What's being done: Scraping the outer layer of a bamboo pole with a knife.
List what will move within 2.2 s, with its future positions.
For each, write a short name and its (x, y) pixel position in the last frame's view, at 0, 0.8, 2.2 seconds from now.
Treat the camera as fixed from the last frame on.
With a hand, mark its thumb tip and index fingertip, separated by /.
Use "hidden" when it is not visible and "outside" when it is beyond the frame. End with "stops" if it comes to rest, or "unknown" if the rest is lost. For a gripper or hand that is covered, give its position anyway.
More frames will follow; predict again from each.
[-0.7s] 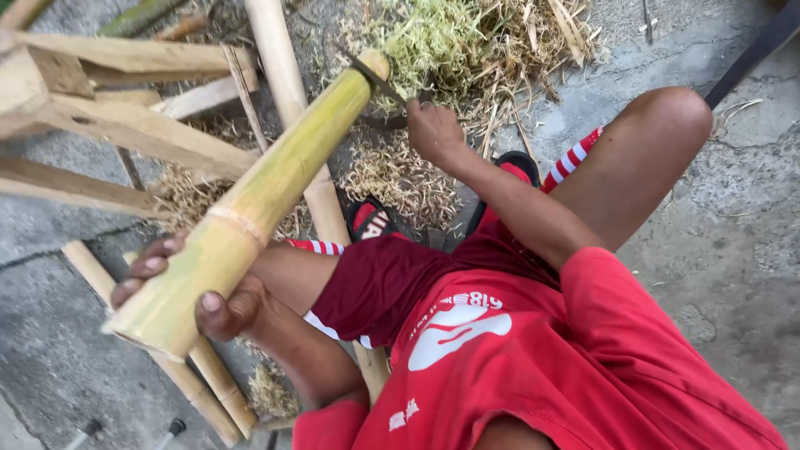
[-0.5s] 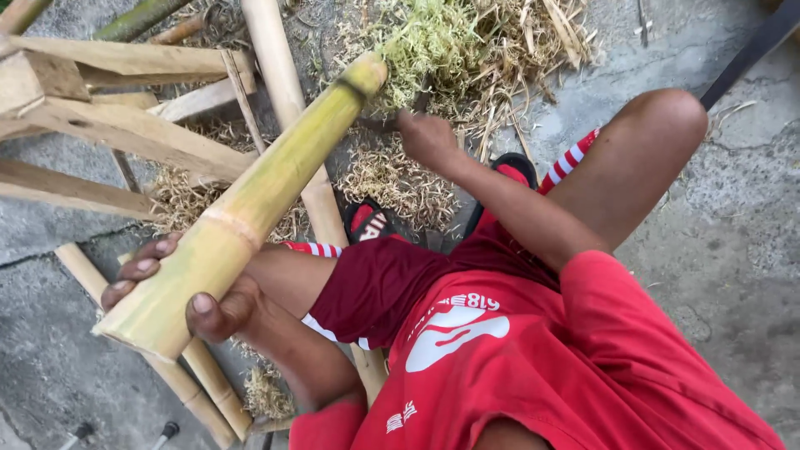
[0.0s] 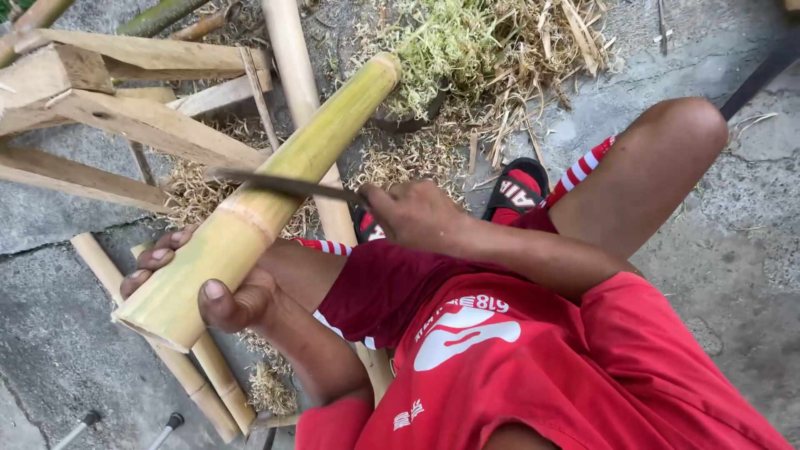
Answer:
dark-bladed knife: (312, 190) (348, 153) (399, 89)
right hand: (380, 202)/(374, 185) (405, 157)/(407, 158) (425, 132)/(423, 124)

